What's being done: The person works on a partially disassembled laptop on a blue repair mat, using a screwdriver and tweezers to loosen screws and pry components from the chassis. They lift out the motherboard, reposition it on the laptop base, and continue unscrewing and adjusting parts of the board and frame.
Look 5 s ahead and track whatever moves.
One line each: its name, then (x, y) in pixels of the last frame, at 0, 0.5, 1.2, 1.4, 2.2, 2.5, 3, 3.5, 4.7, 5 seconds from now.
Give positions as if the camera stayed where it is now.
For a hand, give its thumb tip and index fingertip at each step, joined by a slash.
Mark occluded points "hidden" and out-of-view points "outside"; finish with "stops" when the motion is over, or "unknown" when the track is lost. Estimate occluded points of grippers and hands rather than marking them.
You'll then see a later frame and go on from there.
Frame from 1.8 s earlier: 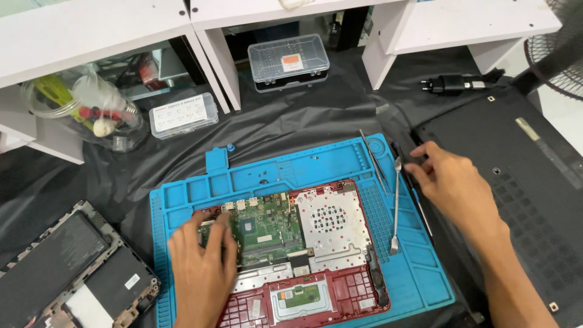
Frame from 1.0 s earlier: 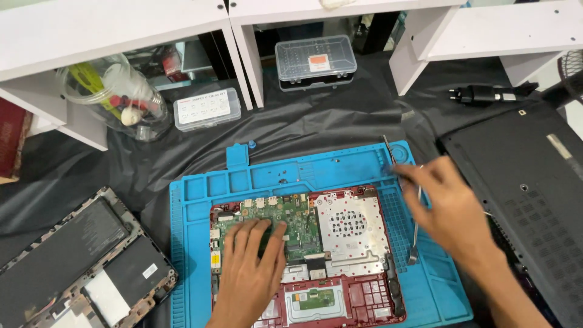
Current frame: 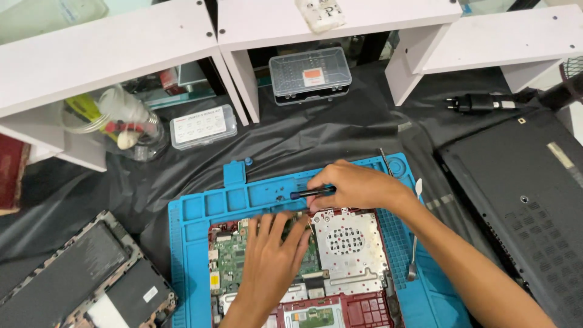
black screwdriver with blue cap: (339, 189) (336, 189) (333, 190) (336, 193) (333, 196) (334, 196) (334, 195) (333, 196) (341, 198) (340, 201)
left hand: (307, 236)/(305, 217) (303, 240)/(300, 219) (304, 241)/(302, 218) (304, 243)/(302, 218) (304, 241)/(301, 216) (304, 242)/(302, 216) (304, 244)/(303, 217) (299, 240)/(297, 217) (298, 245)/(299, 215) (298, 245)/(298, 217)
right hand: (310, 208)/(313, 199) (312, 210)/(310, 195) (313, 213)/(316, 202) (313, 213)/(315, 200) (307, 211)/(313, 201) (307, 211)/(304, 194) (308, 212)/(305, 193) (309, 211)/(309, 196) (319, 212)/(316, 198) (315, 219)/(312, 205)

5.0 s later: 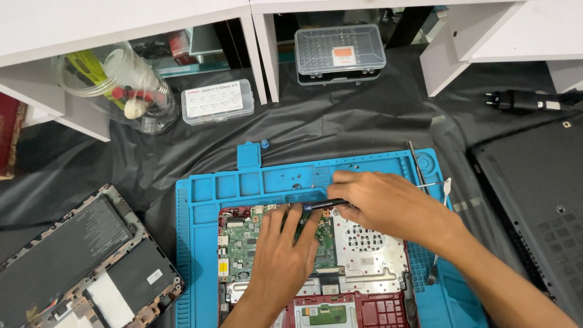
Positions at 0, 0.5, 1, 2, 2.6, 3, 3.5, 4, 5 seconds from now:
black screwdriver with blue cap: (364, 197) (360, 199) (356, 202) (349, 235) (360, 229) (363, 227) (371, 205) (371, 198) (394, 174)
left hand: (313, 239)/(316, 211) (307, 236)/(315, 212) (307, 235)/(315, 208) (311, 238)/(313, 219) (311, 238)/(315, 220) (311, 240)/(314, 222) (327, 249)/(331, 224) (324, 240)/(325, 224) (222, 242)/(223, 228)
right hand: (336, 214)/(332, 199) (336, 218)/(332, 203) (346, 211)/(337, 197) (345, 238)/(338, 222) (336, 238)/(324, 210) (350, 239)/(325, 206) (344, 223)/(333, 210) (353, 217)/(341, 205) (376, 169)/(381, 140)

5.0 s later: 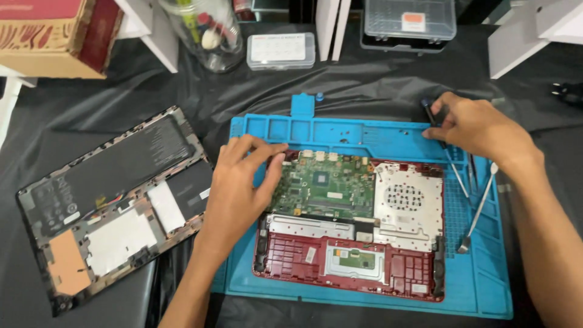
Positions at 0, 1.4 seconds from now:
black screwdriver with blue cap: (445, 146) (465, 147)
red laptop chassis with green motherboard: (351, 223) (356, 186)
left hand: (283, 161)/(285, 149) (298, 168)/(288, 143)
right hand: (427, 137)/(439, 110) (444, 181)/(466, 170)

